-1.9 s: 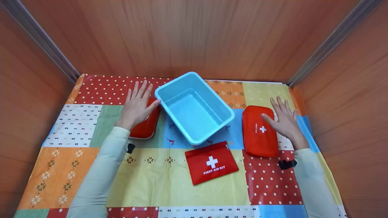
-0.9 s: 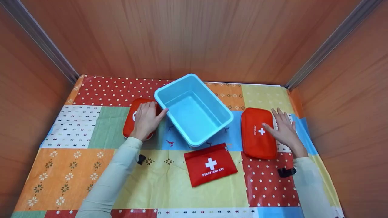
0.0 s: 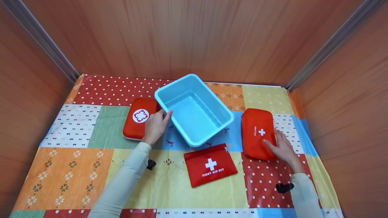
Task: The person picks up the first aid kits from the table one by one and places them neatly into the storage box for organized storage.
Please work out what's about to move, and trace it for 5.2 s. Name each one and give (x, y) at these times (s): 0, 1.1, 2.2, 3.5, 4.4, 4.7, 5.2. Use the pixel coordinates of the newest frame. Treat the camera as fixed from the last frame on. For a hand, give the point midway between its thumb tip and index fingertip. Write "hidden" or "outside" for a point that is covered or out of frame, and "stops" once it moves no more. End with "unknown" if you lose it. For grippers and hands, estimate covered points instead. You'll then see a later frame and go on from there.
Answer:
red zippered first aid case with white cross: (259, 134) (259, 134) (258, 134) (263, 125) (265, 115) (265, 111) (260, 106)
right hand: (267, 136) (268, 149) (271, 148) (276, 139) (280, 129) (281, 125) (276, 119)

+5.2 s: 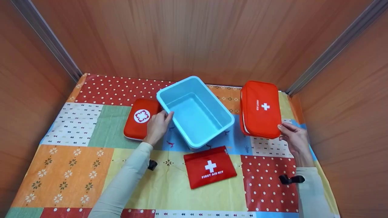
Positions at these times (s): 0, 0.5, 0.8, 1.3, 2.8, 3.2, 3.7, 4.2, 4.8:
red zippered first aid case with white cross: (261, 110) (252, 105) (245, 102) (232, 101) (207, 105) (202, 106) (198, 109) (195, 113) (194, 117)
right hand: (277, 123) (269, 118) (262, 114) (249, 111) (225, 109) (219, 108) (215, 110) (211, 110) (208, 111)

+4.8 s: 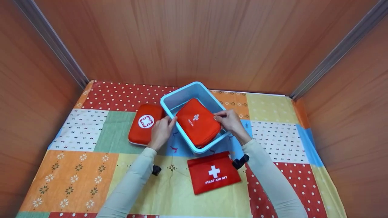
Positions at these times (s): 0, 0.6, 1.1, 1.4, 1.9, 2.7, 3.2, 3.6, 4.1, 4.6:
left hand: (173, 122) (173, 122) (173, 122) (173, 122) (173, 122) (173, 121) (165, 122) (153, 125) (136, 132) (130, 134)
right hand: (211, 116) (214, 116) (222, 115) (229, 116) (231, 119) stops

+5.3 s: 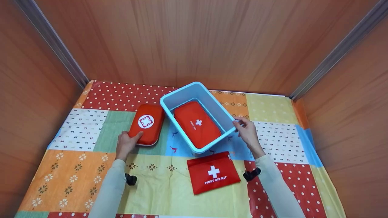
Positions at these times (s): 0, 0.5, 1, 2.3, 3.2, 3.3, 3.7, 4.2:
red hard first aid case with round emblem: (146, 125) (147, 125) (148, 124) (146, 126) (144, 114) (144, 113) (144, 109) (147, 105)
left hand: (133, 133) (134, 132) (133, 134) (130, 138) (128, 128) (128, 127) (127, 123) (130, 120)

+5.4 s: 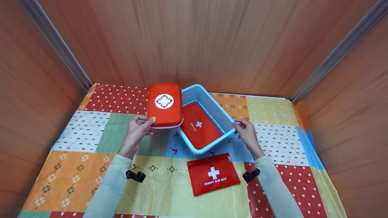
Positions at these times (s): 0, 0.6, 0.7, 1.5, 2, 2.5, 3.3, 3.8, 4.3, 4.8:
red hard first aid case with round emblem: (165, 105) (173, 107) (174, 107) (182, 109) (188, 110) (194, 110) (199, 115) (201, 120) (201, 125) (201, 125)
left hand: (147, 118) (155, 118) (156, 118) (164, 116) (172, 115) (180, 113) (184, 116) (187, 118) (196, 126) (177, 119)

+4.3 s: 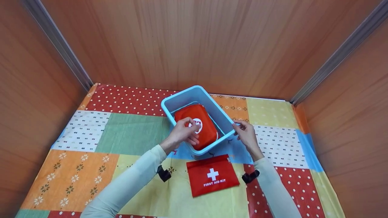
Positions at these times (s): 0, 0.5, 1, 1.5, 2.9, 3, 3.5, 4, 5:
left hand: (196, 126) (177, 120) (161, 121) (155, 129) (162, 137) (163, 136) (165, 135) (165, 130) (174, 122)
right hand: (230, 123) (230, 123) (230, 123) (230, 123) (233, 125) (234, 127) (235, 143) (234, 151) (232, 153)

